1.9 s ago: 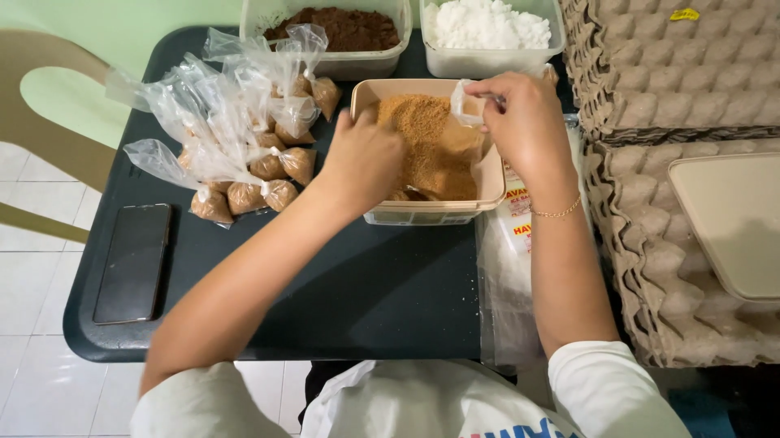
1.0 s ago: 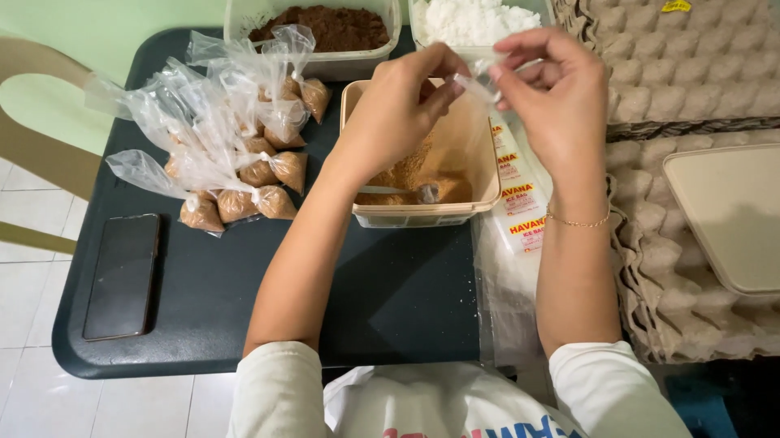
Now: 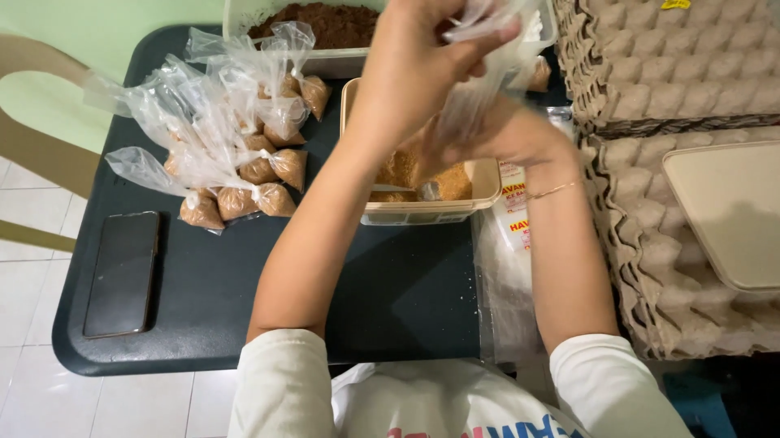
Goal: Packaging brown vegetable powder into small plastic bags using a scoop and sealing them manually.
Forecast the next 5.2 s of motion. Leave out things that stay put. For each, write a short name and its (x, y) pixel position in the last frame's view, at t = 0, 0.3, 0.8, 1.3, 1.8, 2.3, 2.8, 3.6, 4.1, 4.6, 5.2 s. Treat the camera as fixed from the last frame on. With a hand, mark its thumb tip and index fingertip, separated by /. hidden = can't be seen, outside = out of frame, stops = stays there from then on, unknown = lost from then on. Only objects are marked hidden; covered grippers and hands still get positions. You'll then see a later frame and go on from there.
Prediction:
small clear plastic bag of brown powder: (457, 109) (468, 123) (480, 123) (480, 120) (482, 145) (524, 45) (476, 97) (475, 74) (480, 93) (462, 80) (463, 91)
left hand: (508, 28)/(460, 49) outside outside outside (481, 117)/(427, 103) (486, 119)/(494, 138) (459, 112)/(480, 97) (470, 59)/(457, 57) (464, 56)/(465, 45) (460, 44)/(458, 47) (470, 50)/(466, 54)
right hand: (437, 158)/(433, 137) (448, 125)/(455, 157) (459, 137)/(469, 166) (462, 128)/(478, 157) (473, 142)/(480, 151) (543, 32)/(546, 25) (492, 70)/(492, 57) (481, 58)/(479, 44) (485, 60)/(473, 62) (473, 50)/(473, 47) (471, 53)/(491, 39)

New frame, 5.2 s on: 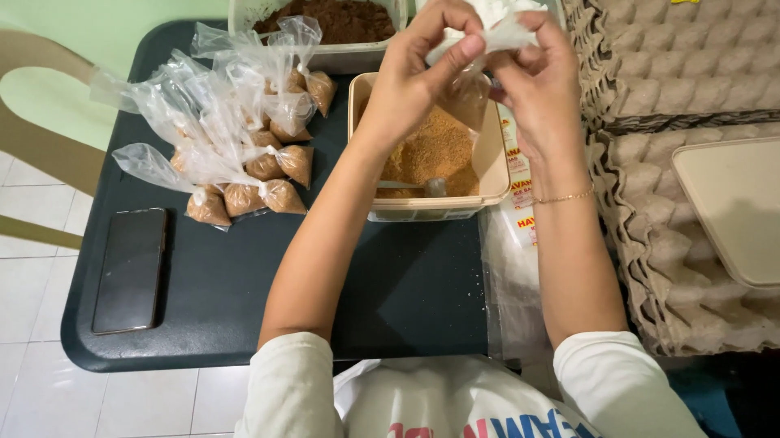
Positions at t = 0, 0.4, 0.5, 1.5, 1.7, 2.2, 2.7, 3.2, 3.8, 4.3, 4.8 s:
small clear plastic bag of brown powder: (469, 85) (443, 106) (440, 105) (309, 118) (307, 124) (319, 127) (336, 130) stops
small clear plastic bag: hidden hidden hidden hidden hidden (545, 144) (575, 93) (586, 114) (497, 51) (511, 60) (478, 59)
left hand: (478, 42)/(474, 47) (458, 24)/(462, 25) (455, 22)/(453, 25) (289, 105)/(280, 111) (292, 125)/(286, 121) (361, 88)/(337, 61) (562, 137)/(529, 80) (551, 150)/(539, 169) (499, 51)/outside (481, 60)/(485, 26) (453, 56)/(457, 33)
right hand: (477, 47)/(498, 32) (443, 89)/(442, 85) (445, 93)/(439, 86) (553, 90)/(550, 89) (551, 126)/(556, 129) (550, 177)/(565, 175) (597, 86)/(605, 83) (624, 55)/(628, 56) (522, 55)/(532, 55) (517, 72)/(544, 33) (496, 79)/(514, 41)

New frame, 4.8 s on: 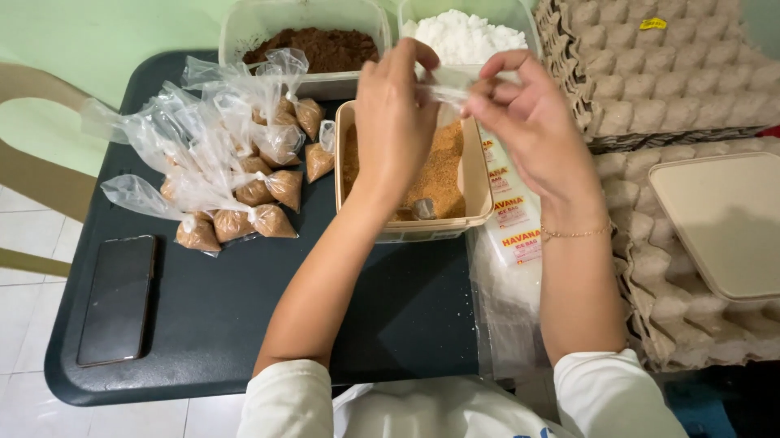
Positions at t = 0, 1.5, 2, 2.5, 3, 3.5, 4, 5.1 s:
small clear plastic bag: (453, 90) (476, 82) (467, 79) (491, 88) (488, 87) (446, 91) (466, 86) (465, 92)
metal spoon: (416, 209) (416, 209) (416, 209) (416, 209) (416, 209) (416, 209) (416, 209) (410, 179)
left hand: (430, 86)/(433, 67) (458, 83)/(457, 73) (456, 85)/(451, 72) (474, 94)/(469, 88) (459, 108)/(476, 111) (414, 114)/(439, 99) (344, 155)/(358, 173) (402, 184)/(379, 178)
right hand: (471, 109)/(486, 74) (484, 106)/(515, 64) (465, 108)/(502, 65) (486, 89)/(527, 42) (498, 94)/(517, 56) (461, 110)/(446, 98) (509, 93)/(488, 78) (504, 98)/(485, 87)

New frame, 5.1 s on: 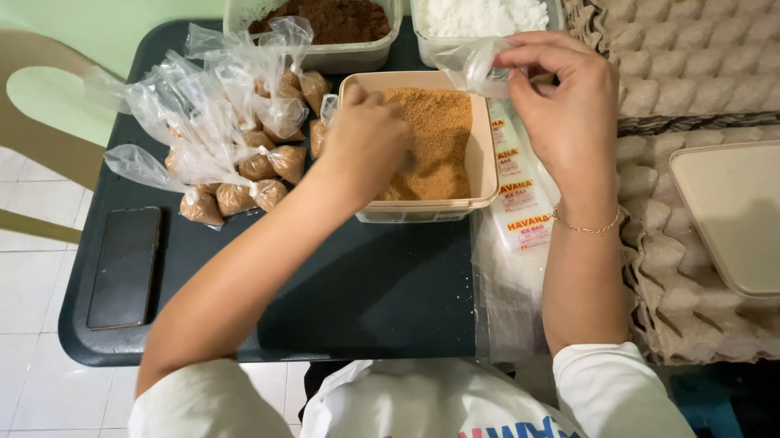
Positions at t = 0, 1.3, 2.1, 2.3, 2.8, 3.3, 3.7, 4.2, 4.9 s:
small clear plastic bag: (473, 67) (458, 112) (461, 115) (462, 116) (466, 109) (464, 116) (462, 130) (466, 129) (472, 127)
metal spoon: (407, 158) (388, 121) (411, 154) (413, 158) (418, 165) (431, 171) (414, 118) (417, 132) (419, 141)
left hand: (407, 164)/(384, 158) (351, 102)/(381, 113) (462, 97)/(460, 96) (406, 98)/(410, 107) (408, 155)/(421, 169) (391, 149)/(411, 164) (368, 89)/(392, 106) (467, 132)/(475, 93) (397, 138)/(406, 142)
right hand: (515, 74)/(495, 62) (468, 116)/(451, 96) (480, 133)/(458, 110) (494, 115)/(475, 96) (501, 104)/(483, 90) (495, 113)/(477, 98) (484, 123)/(465, 103) (470, 120)/(474, 130) (505, 107)/(484, 83)

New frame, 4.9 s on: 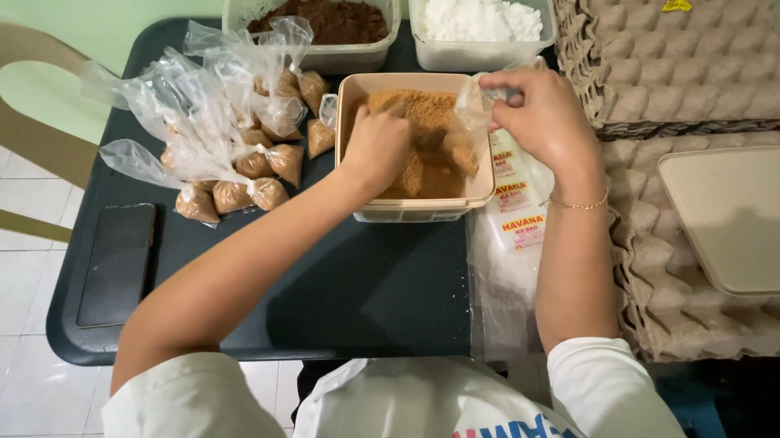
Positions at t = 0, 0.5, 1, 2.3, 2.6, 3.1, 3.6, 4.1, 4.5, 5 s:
metal spoon: (417, 139) (424, 181) (414, 115) hidden (419, 186) (416, 143) (467, 109) (433, 126) (415, 135) (416, 185)
left hand: (392, 138)/(401, 143) (396, 166)/(412, 179) (368, 97)/(383, 116) (374, 139)/(387, 143) (396, 174)/(415, 186) (375, 127)/(388, 142) (436, 80)/(440, 51) (381, 83)/(409, 92) (388, 134)/(388, 136) (394, 173)/(405, 183)
right hand: (499, 109)/(479, 85) (503, 106)/(479, 85) (486, 110)/(472, 91) (494, 105)/(475, 77) (498, 102)/(475, 76) (496, 104)/(474, 80) (462, 112)/(458, 89) (483, 116)/(446, 93) (494, 97)/(465, 75) (498, 109)/(464, 95)

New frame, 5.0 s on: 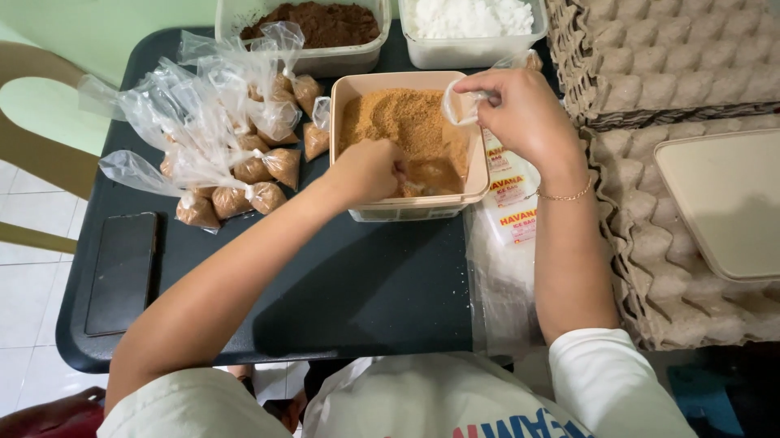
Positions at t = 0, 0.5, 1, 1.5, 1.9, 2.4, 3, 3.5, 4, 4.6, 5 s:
small clear plastic bag: (458, 128) (458, 132) (457, 130) (455, 128) (449, 138) (436, 138) (429, 145) (425, 140) (430, 135) (428, 129) (469, 169)
metal spoon: (408, 185) (424, 106) (412, 156) (405, 185) (386, 190) stops
left hand: (389, 173)/(400, 182) (361, 85)/(382, 102) (491, 55)/(506, 78) (360, 172)/(369, 179) (396, 117)/(450, 104) (435, 111)/(427, 110) (453, 98)/(445, 105) (425, 82)/(410, 90) (458, 107)/(426, 53) (381, 13)/outside (501, 120)/(489, 67)
right hand: (489, 105)/(454, 93) (484, 107)/(458, 91) (485, 108)/(465, 108) (488, 109)/(455, 94) (488, 115)/(451, 103) (479, 108)/(479, 108) (454, 124)/(452, 111) (463, 102)/(459, 105) (456, 75)/(463, 63) (401, 148)/(382, 154) (429, 135)/(448, 167)

